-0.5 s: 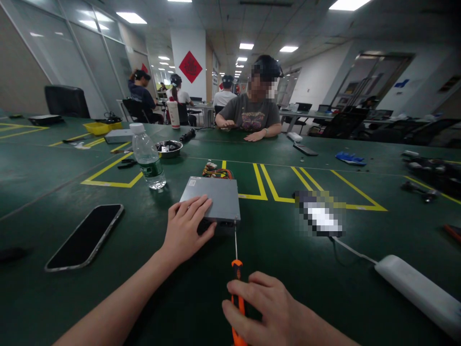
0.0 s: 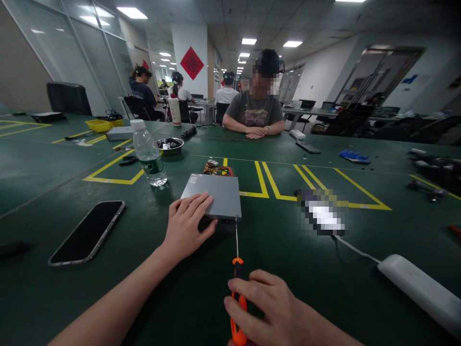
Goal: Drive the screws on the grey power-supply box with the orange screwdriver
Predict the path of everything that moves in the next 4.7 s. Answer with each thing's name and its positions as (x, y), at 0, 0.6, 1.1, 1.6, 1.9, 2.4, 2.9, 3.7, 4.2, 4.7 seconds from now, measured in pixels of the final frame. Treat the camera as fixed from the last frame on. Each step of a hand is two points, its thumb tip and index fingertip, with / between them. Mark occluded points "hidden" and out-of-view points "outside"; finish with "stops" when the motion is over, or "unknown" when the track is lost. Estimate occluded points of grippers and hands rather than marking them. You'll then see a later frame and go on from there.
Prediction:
orange and black screwdriver: (238, 276) (237, 275) (242, 277) (239, 278) (242, 277) (236, 278) (222, 278) (216, 277) stops
left hand: (212, 219)/(214, 199) (212, 220)/(213, 199) (212, 219)/(214, 198) (212, 219)/(214, 199) (212, 219)/(214, 199) (212, 219)/(213, 199) (212, 220)/(214, 200) (210, 219)/(212, 204) (211, 219)/(211, 210) (212, 219)/(211, 210)
right hand: outside/(229, 306) outside/(238, 312) outside/(233, 303) outside/(231, 302) outside/(235, 304) outside/(231, 313) (224, 345)/(220, 309) (208, 340)/(207, 312) (210, 332)/(207, 311) (212, 344)/(210, 316)

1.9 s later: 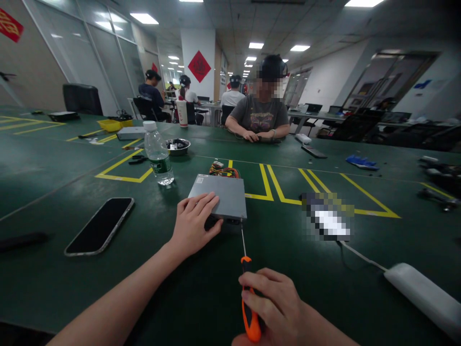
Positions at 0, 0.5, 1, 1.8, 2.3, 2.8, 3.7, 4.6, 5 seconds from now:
orange and black screwdriver: (248, 275) (242, 276) (229, 274) (223, 274) (223, 273) (223, 275) (221, 275) (214, 272) (218, 274)
left hand: (218, 219)/(221, 199) (218, 219)/(220, 199) (218, 220)/(220, 200) (217, 218)/(218, 205) (218, 219)/(218, 210) stops
right hand: outside/(241, 300) (237, 345)/(237, 308) (231, 337)/(226, 305) (215, 332)/(214, 306) (217, 325)/(213, 306) (219, 336)/(217, 311) (219, 341)/(211, 310) (197, 317)/(198, 298) (215, 298)/(214, 292)

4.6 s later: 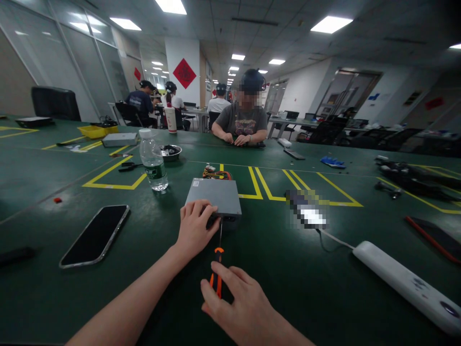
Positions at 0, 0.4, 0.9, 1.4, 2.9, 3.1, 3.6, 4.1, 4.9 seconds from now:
orange and black screwdriver: (218, 261) (222, 263) (228, 263) (230, 263) (242, 265) (241, 264) (243, 264) (247, 262) (244, 261)
right hand: (207, 300)/(207, 285) (222, 282)/(220, 279) (223, 278)/(226, 269) (227, 261)/(225, 268) (242, 258)/(238, 266) (235, 277)/(239, 266) (251, 277)/(246, 265) (246, 286)/(240, 269) (238, 316)/(243, 293)

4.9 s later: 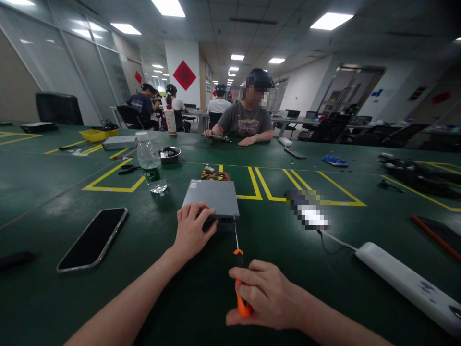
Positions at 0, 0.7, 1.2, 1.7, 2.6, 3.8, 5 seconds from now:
right hand: (232, 323)/(238, 297) (242, 306)/(231, 287) (245, 304)/(233, 288) (238, 318)/(229, 288) (232, 316)/(237, 298) (243, 301)/(230, 290) (228, 302)/(226, 288)

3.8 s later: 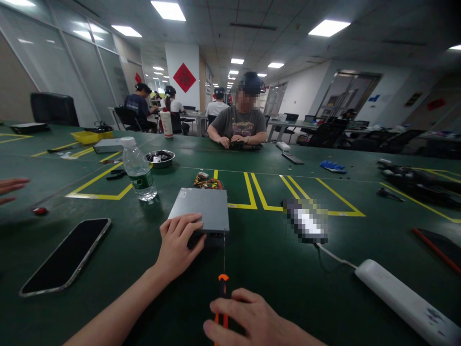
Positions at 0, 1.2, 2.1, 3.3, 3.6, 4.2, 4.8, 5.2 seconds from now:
orange and black screwdriver: (223, 289) (221, 290) (225, 280) (221, 293) (224, 291) (221, 293) (225, 296) (213, 291)
right hand: (223, 345)/(210, 327) (209, 339)/(209, 317) (230, 313)/(212, 306) outside/(206, 325) outside/(219, 328) outside/(212, 326) outside/(222, 335) outside/(213, 328)

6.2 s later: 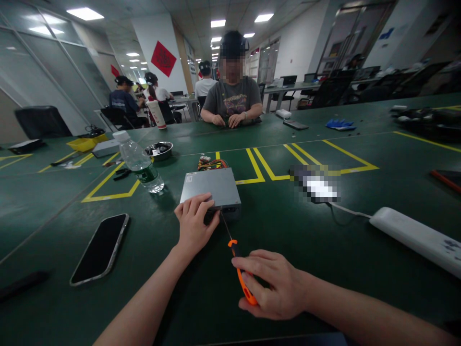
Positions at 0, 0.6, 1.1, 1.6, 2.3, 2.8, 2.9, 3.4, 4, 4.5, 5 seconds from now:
right hand: (243, 304)/(245, 286) (249, 292)/(249, 286) (240, 315)/(233, 285) (234, 316)/(235, 291) (240, 315)/(225, 289) (236, 314)/(222, 289) (235, 315)/(226, 287) (233, 320)/(230, 289) (236, 315)/(240, 291) (235, 317)/(235, 288) (238, 315)/(233, 288)

